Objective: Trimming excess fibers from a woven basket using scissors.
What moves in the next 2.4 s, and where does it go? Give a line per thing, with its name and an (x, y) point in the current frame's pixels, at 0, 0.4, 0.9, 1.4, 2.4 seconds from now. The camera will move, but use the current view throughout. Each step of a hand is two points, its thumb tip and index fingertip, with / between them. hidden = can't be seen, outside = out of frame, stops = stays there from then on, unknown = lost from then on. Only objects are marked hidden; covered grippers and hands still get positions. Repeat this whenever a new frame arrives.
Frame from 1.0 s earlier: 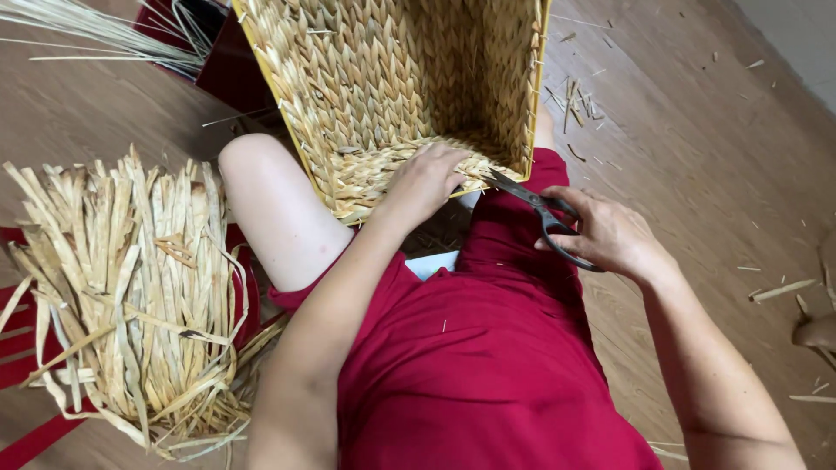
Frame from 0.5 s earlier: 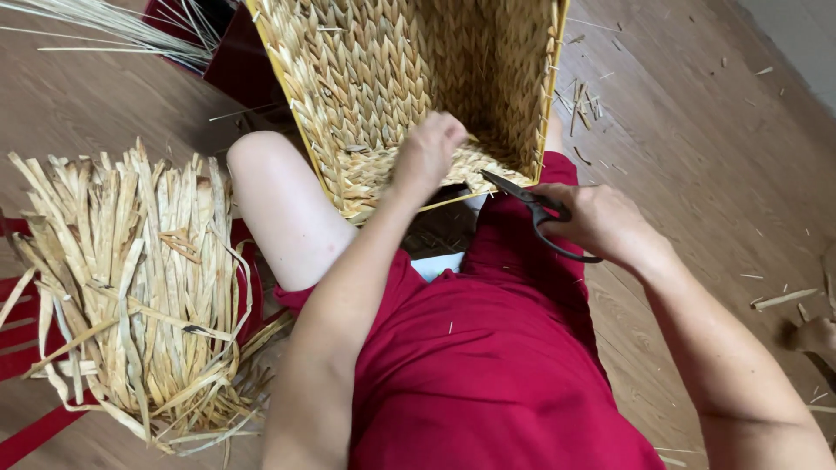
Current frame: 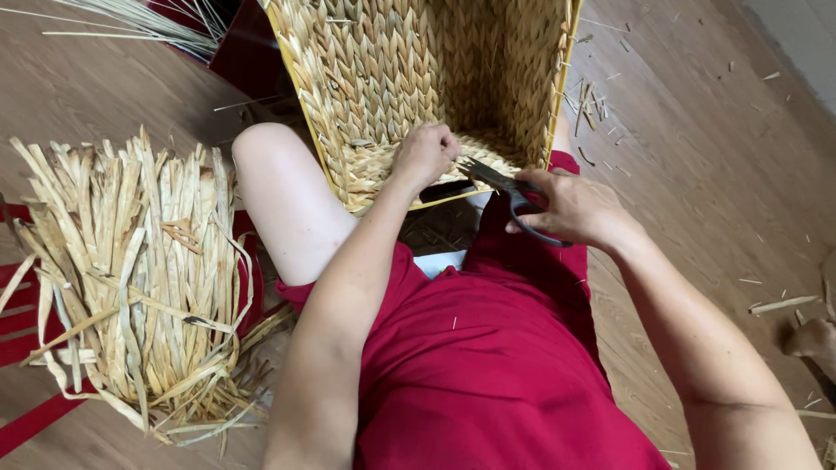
black scissors: (512, 189) (496, 186) (499, 191) (493, 186) (476, 189)
left hand: (456, 150)/(451, 153) (446, 141)/(442, 145) (437, 160)/(436, 165) (407, 159)/(415, 153) (420, 166)/(415, 172)
right hand: (508, 234)/(523, 176) (502, 210)/(495, 178) (500, 232)/(507, 180) (493, 226)/(501, 174) (480, 228)/(482, 180)

